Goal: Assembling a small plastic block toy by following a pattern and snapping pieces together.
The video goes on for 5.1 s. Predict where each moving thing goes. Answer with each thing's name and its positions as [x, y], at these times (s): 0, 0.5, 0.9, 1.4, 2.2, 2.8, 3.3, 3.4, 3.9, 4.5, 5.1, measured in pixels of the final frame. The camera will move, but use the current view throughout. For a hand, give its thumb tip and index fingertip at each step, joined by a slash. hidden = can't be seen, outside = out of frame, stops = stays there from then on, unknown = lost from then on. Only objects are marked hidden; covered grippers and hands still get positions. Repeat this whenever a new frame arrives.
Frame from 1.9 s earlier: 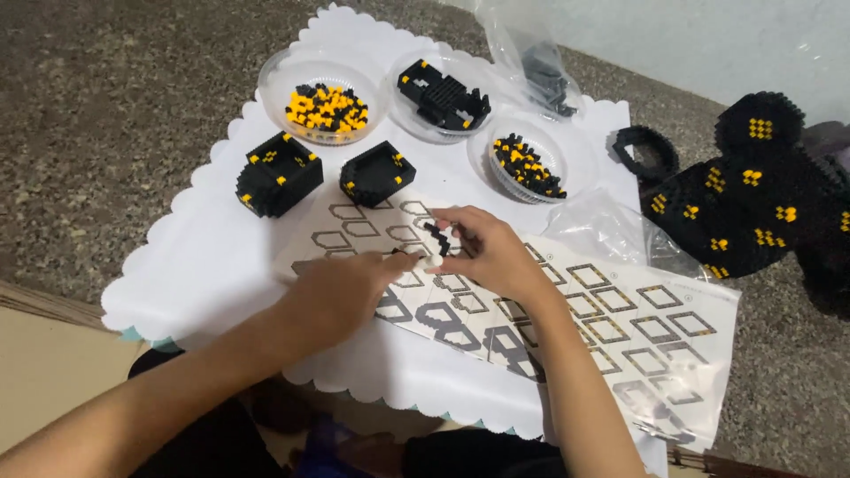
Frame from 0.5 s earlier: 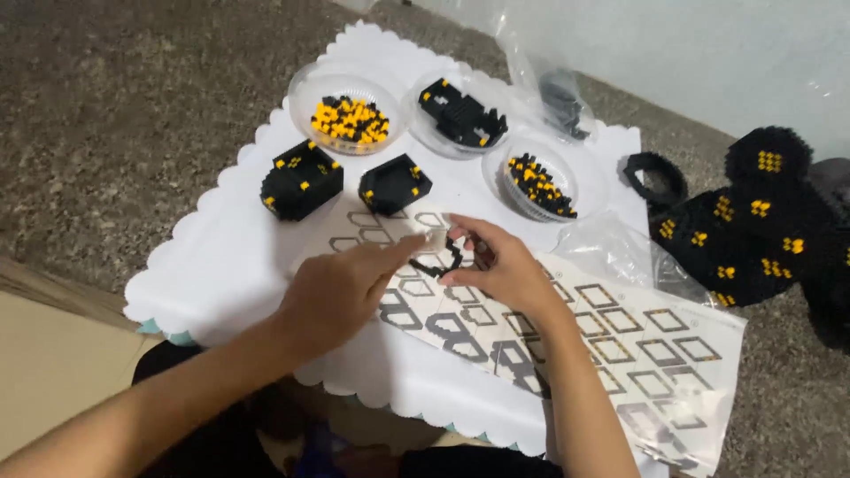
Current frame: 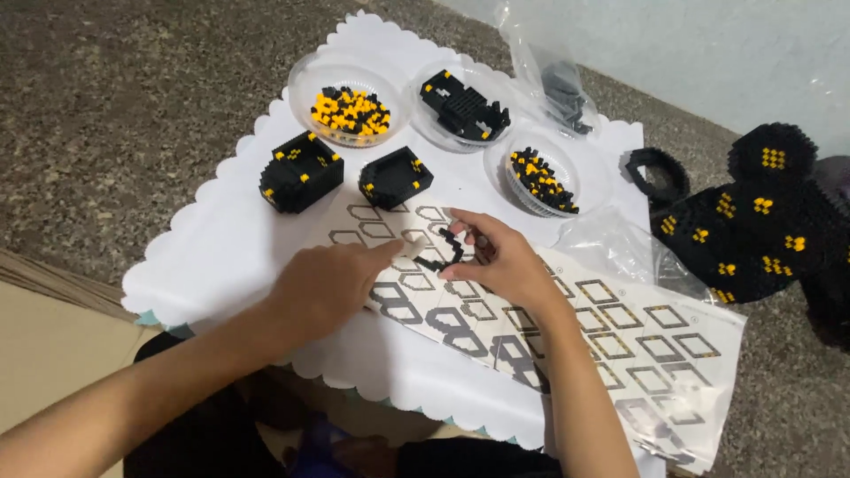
black U-shaped block assembly: [446, 255] [447, 257] [448, 257] [458, 246] [486, 201] [487, 199] [476, 191] [475, 187] [472, 166] stops
small white plastic hammer: [410, 247] [433, 241] [370, 228] hidden hidden hidden hidden hidden hidden hidden hidden
left hand: [382, 258]/[405, 235] [398, 259]/[425, 232] [350, 222]/[364, 213] [437, 249]/[439, 226] [465, 188]/[470, 176] [462, 184]/[469, 175] [461, 171]/[463, 171] [461, 161]/[462, 165] [454, 134]/[457, 144] stops
right hand: [441, 276]/[452, 214] [442, 277]/[451, 216] [443, 277]/[455, 234] [448, 268]/[465, 232] [518, 195]/[519, 187] [520, 189]/[517, 186] [527, 185]/[520, 182] [538, 181]/[532, 179] [565, 195]/[575, 183] [556, 220]/[554, 191] [547, 211]/[547, 206]

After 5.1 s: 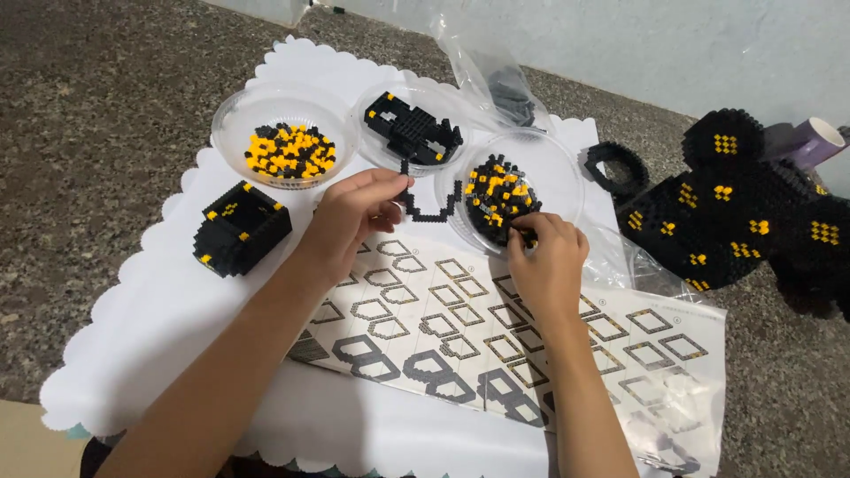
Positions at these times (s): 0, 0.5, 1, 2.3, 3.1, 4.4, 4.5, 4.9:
black U-shaped block assembly: [429, 206] [429, 206] [447, 240] [429, 252] [445, 282] stops
tiny black block: hidden hidden [527, 198] [481, 210] [478, 219] [469, 229] stops
left hand: [404, 178]/[410, 186] [404, 177]/[411, 187] [431, 218]/[431, 217] [425, 216]/[433, 210] [448, 250]/[460, 230] stops
right hand: [514, 232]/[513, 226] [525, 221]/[522, 218] [529, 204]/[535, 190] [486, 220]/[488, 207] [487, 224]/[486, 206] [479, 231]/[480, 216] stops

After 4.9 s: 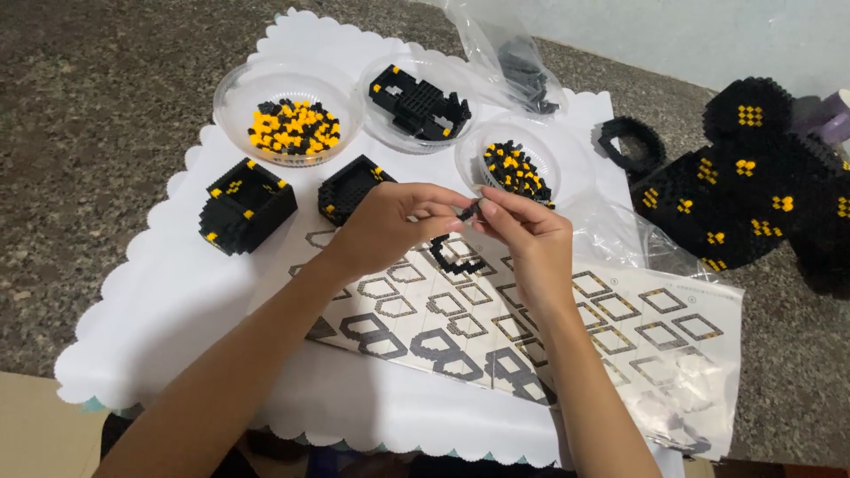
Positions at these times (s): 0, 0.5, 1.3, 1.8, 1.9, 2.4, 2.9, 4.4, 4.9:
black U-shaped block assembly: [452, 256] [450, 258] [447, 260] [442, 258] [443, 257] [434, 262] [410, 297] [425, 297] [425, 292]
small white plastic hammer: hidden hidden hidden hidden hidden [301, 325] hidden [403, 275] [413, 251]
left hand: [456, 223]/[468, 204] [454, 225]/[466, 208] [454, 227]/[464, 210] [450, 227]/[459, 212] [450, 228]/[459, 212] [403, 223]/[408, 206] [346, 263]/[346, 249] [385, 284]/[385, 289] [392, 268]/[394, 253]
right hand: [486, 208]/[486, 190] [487, 209]/[485, 192] [488, 206]/[483, 195] [485, 208]/[478, 200] [486, 209]/[477, 199] [456, 232]/[452, 206] [400, 296]/[419, 226] [411, 307]/[414, 228] [411, 311]/[415, 252]

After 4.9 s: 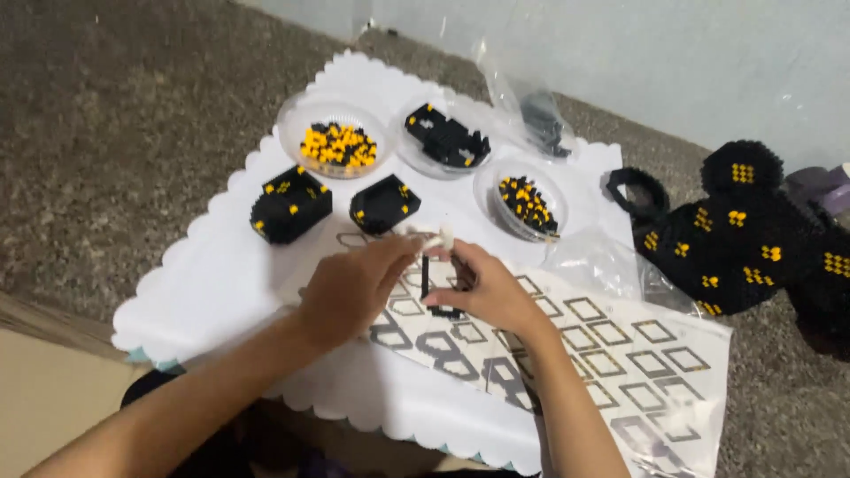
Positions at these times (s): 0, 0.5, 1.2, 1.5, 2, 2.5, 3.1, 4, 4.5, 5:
black U-shaped block assembly: [436, 289] [442, 287] [436, 276] [435, 279] [450, 270] [441, 277] [446, 270] [442, 270] [452, 236] [476, 219]
small white plastic hammer: [430, 243] [431, 270] [429, 286] [427, 292] [401, 246] [421, 242] [425, 241] [420, 251] [306, 276] [306, 276]
left hand: [411, 261]/[413, 250] [400, 287]/[407, 287] [393, 309]/[416, 280] [392, 311]/[412, 289] [381, 258]/[386, 254] [400, 264]/[407, 255] [405, 266]/[410, 261] [403, 268]/[399, 267] [407, 251]/[410, 232] [471, 218]/[469, 215]
right hand: [422, 304]/[431, 256] [425, 299]/[431, 236] [428, 313]/[428, 233] [426, 321]/[425, 235] [448, 300]/[442, 242] [465, 287]/[443, 251] [456, 285]/[442, 236] [454, 288]/[444, 238] [459, 254]/[467, 215] [473, 233]/[490, 201]

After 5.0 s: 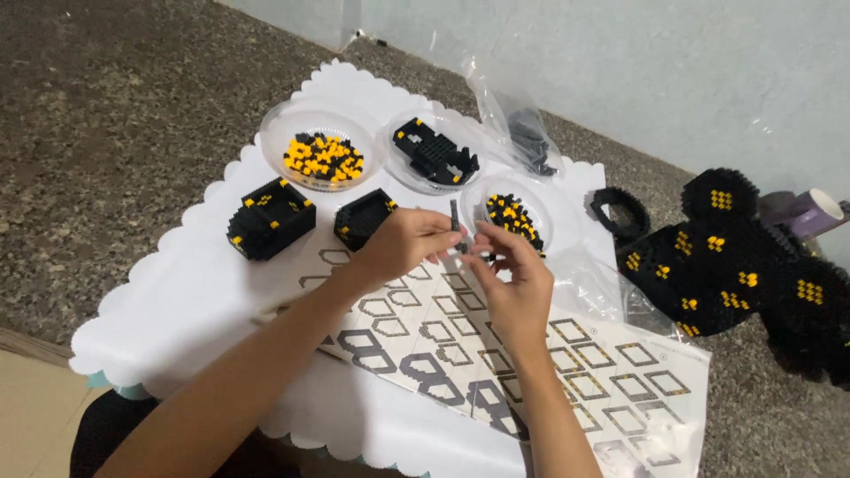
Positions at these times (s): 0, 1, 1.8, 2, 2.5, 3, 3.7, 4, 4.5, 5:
black U-shaped block assembly: [464, 240] [452, 248] [449, 263] [455, 263] [486, 297] [472, 299] [472, 298] [477, 291] stops
tiny black block: hidden hidden hidden hidden hidden hidden hidden [519, 226] [498, 232] [490, 232]
left hand: [458, 239]/[456, 235] [446, 232]/[450, 228] [441, 241]/[443, 245] [449, 245]/[448, 246] [478, 274]/[474, 287] [467, 278]/[461, 285] [471, 276]/[469, 281] [475, 268]/[474, 270] [474, 259]/[479, 261] [472, 252]/[479, 248]
right hand: [461, 256]/[479, 224] [477, 246]/[484, 236] [545, 239]/[568, 227] [540, 263]/[564, 236] [521, 267]/[534, 246] [505, 252]/[501, 241] [512, 237]/[503, 231] [524, 229]/[524, 223] [512, 237]/[508, 227] [497, 246]/[495, 227]

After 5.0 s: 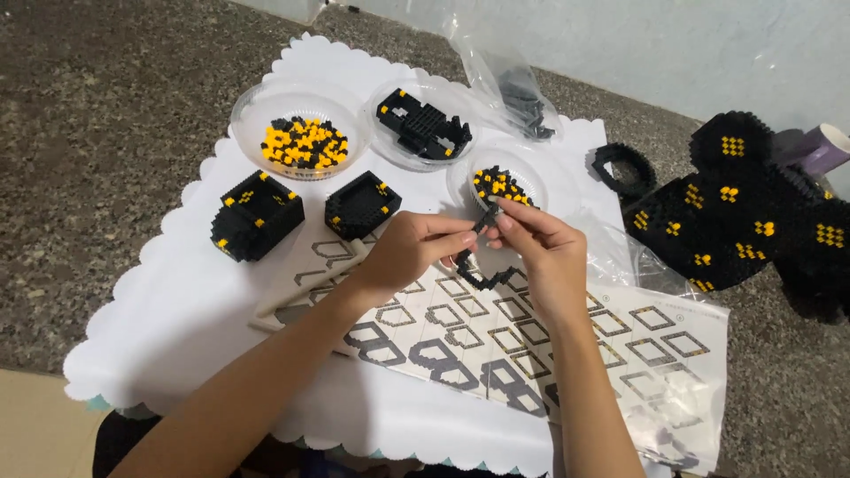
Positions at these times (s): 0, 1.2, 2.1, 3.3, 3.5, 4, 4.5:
black U-shaped block assembly: [478, 271] [479, 275] [476, 276] [474, 277] [474, 277] [468, 272] [426, 316]
small white plastic hammer: [313, 283] [313, 283] [313, 283] [313, 283] [313, 283] [313, 283] [352, 273]
left hand: [475, 233]/[482, 227] [476, 237]/[480, 231] [473, 236]/[481, 230] [473, 238]/[481, 234] [469, 240]/[476, 239] [464, 244]/[466, 246] [325, 286]/[327, 273]
right hand: [501, 223]/[497, 203] [496, 227]/[500, 206] [494, 229]/[501, 208] [495, 229]/[500, 208] [495, 228]/[500, 208] [494, 225]/[495, 207] [423, 296]/[419, 270]

